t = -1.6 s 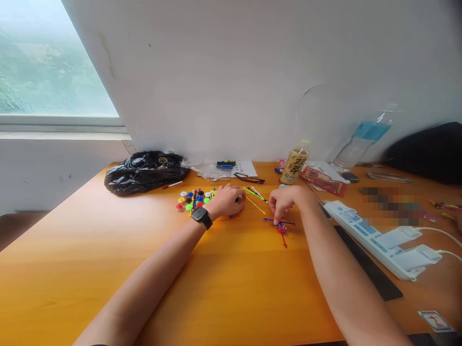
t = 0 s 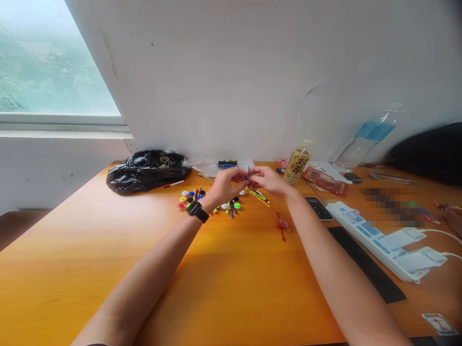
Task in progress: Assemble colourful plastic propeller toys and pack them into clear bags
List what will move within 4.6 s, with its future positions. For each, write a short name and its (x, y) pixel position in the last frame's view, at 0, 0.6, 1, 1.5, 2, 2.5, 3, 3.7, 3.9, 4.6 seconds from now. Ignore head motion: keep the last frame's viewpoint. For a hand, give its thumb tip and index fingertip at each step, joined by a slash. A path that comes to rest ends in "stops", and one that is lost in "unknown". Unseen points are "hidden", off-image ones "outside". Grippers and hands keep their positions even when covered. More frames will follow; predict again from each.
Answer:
red propeller toy: (282, 226) (282, 226) (282, 226) (263, 205) (248, 170) (247, 173) (249, 175) hidden hidden hidden
bunch of coloured sticks: (260, 197) (260, 197) (260, 197) (260, 197) (260, 197) (260, 197) (260, 197) (253, 192) (253, 197) (248, 205)
left hand: (248, 182)/(249, 178) (250, 198)/(252, 195) (245, 202)/(246, 202) (246, 190)/(248, 187) (251, 173)/(248, 169) (247, 178)/(246, 174) (250, 188)/(249, 187) (248, 212)/(248, 212) (246, 208)/(247, 208) (245, 199)/(248, 189)
right hand: (245, 180)/(247, 179) (257, 187)/(255, 190) (270, 213)/(279, 206) (265, 209)/(263, 202) (249, 173)/(250, 170) (244, 174)/(245, 174) (249, 180)/(246, 181) (249, 196)/(253, 189) (252, 197)/(251, 193) (252, 193)/(253, 190)

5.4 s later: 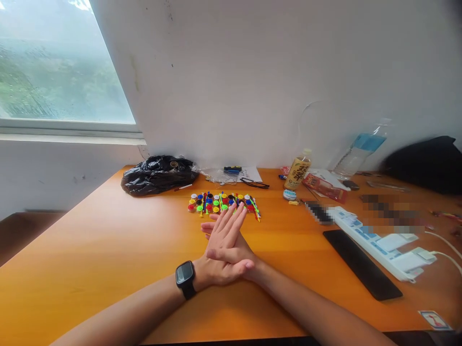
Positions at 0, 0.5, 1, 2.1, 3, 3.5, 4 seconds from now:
right hand: (210, 243)/(234, 201) (203, 233)/(219, 196) (222, 229)/(235, 200) (227, 225)/(223, 220) (230, 216)/(222, 224) (216, 240)/(212, 221) (226, 228)/(214, 219)

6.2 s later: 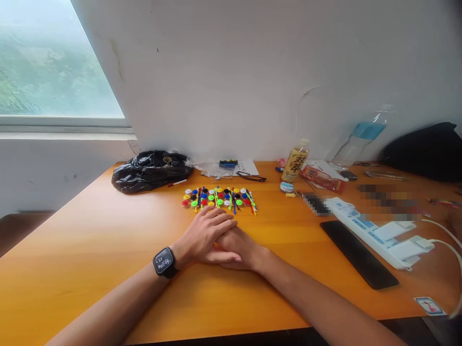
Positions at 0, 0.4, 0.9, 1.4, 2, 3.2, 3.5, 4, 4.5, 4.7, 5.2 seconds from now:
left hand: (241, 262)/(241, 225) (208, 203)/(201, 180) (191, 193)/(190, 183) (188, 194)/(188, 189) (189, 195)/(189, 194) (201, 206)/(201, 198) (200, 205)/(198, 198) (198, 205)/(197, 200) (195, 203)/(197, 200) (194, 202)/(196, 203) (193, 203)/(195, 203)
right hand: (206, 249)/(196, 231) (237, 199)/(241, 180) (244, 196)/(244, 186) (249, 192)/(246, 186) (248, 194)/(244, 187) (247, 195)/(244, 189) stops

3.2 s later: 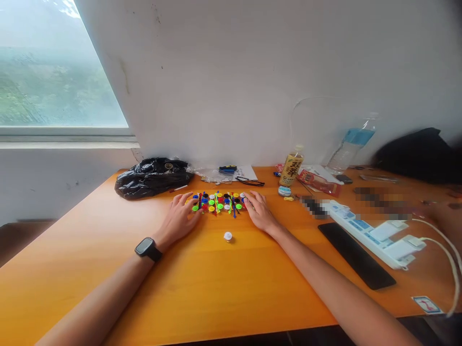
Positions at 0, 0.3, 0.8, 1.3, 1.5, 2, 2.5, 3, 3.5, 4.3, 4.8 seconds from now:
white propeller stick: hidden hidden hidden hidden hidden hidden hidden (207, 209) (226, 236) (228, 228) (227, 229)
left hand: (201, 210)/(201, 203) (200, 210)/(198, 203) (198, 210)/(198, 205) (196, 207)/(197, 205) (195, 207)/(196, 207) (194, 207)/(195, 208) (194, 202)/(195, 203) (208, 212)/(208, 210) (227, 241)/(230, 241) (225, 233)/(228, 233) (226, 233)/(225, 235)
right hand: (245, 199)/(242, 194) (245, 200)/(241, 194) (245, 200)/(241, 195) (245, 199)/(241, 195) (246, 198)/(241, 195) (246, 199)/(242, 196) (246, 198)/(241, 195) (228, 243)/(230, 239) (230, 237)/(231, 236) (228, 228)/(231, 226) (228, 227)/(231, 226)

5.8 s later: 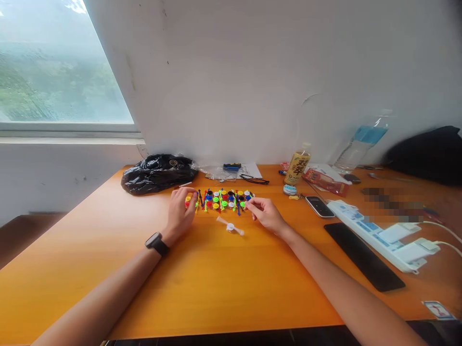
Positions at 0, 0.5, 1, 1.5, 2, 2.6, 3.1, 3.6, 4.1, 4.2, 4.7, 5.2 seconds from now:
white round hub: (230, 227) (230, 227) (230, 227) (230, 227) (230, 227) (230, 227) (230, 227) (238, 227) (246, 226) (250, 220) hidden hidden
white propeller stick: (230, 226) (230, 226) (230, 226) (230, 226) (230, 226) (230, 226) (230, 226) (226, 221) (244, 225) (249, 219) (268, 221) (293, 223)
left hand: (194, 195)/(196, 195) (186, 197)/(187, 194) (186, 194)/(187, 192) (197, 199)/(196, 197) (190, 200)/(193, 197) (195, 198)/(194, 197) (192, 200)/(194, 191) (200, 202)/(201, 201) (197, 204)/(202, 203) (198, 204)/(202, 204) stops
right hand: (244, 201)/(245, 211) (246, 215)/(252, 226) (257, 212)/(251, 209) (254, 218)/(249, 219) (235, 228)/(239, 225) (236, 220)/(245, 222) (243, 214)/(250, 225) (231, 233)/(230, 235) (250, 229)/(247, 229) (253, 222)/(249, 219) (268, 200)/(272, 199) (256, 196)/(261, 202)

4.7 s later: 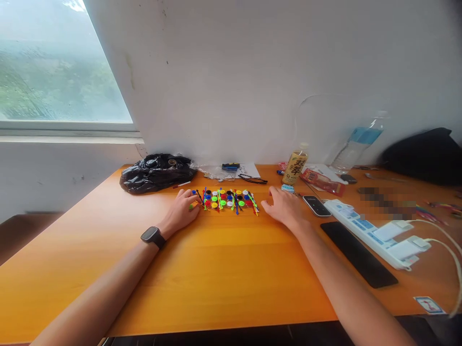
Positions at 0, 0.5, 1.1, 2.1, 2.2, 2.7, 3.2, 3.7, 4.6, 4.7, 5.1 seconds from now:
white propeller stick: (266, 219) (289, 221) stops
left hand: (199, 205)/(201, 206) (196, 204)/(199, 206) (215, 224)/(217, 226) (232, 231)/(229, 224) (232, 231)/(228, 224) (235, 237)/(232, 227) (235, 235)/(235, 230) (230, 234)/(234, 232) (227, 225)/(224, 221) (228, 226)/(225, 223) (231, 230)/(228, 225)
right hand: (266, 200)/(270, 198) (254, 196)/(259, 202) (227, 219)/(221, 224) (236, 223)/(239, 227) (236, 226)/(238, 229) (236, 231)/(236, 233) (233, 233)/(234, 234) (234, 233)/(233, 235) (257, 204)/(241, 211) (255, 204)/(244, 210) (235, 226)/(235, 220)

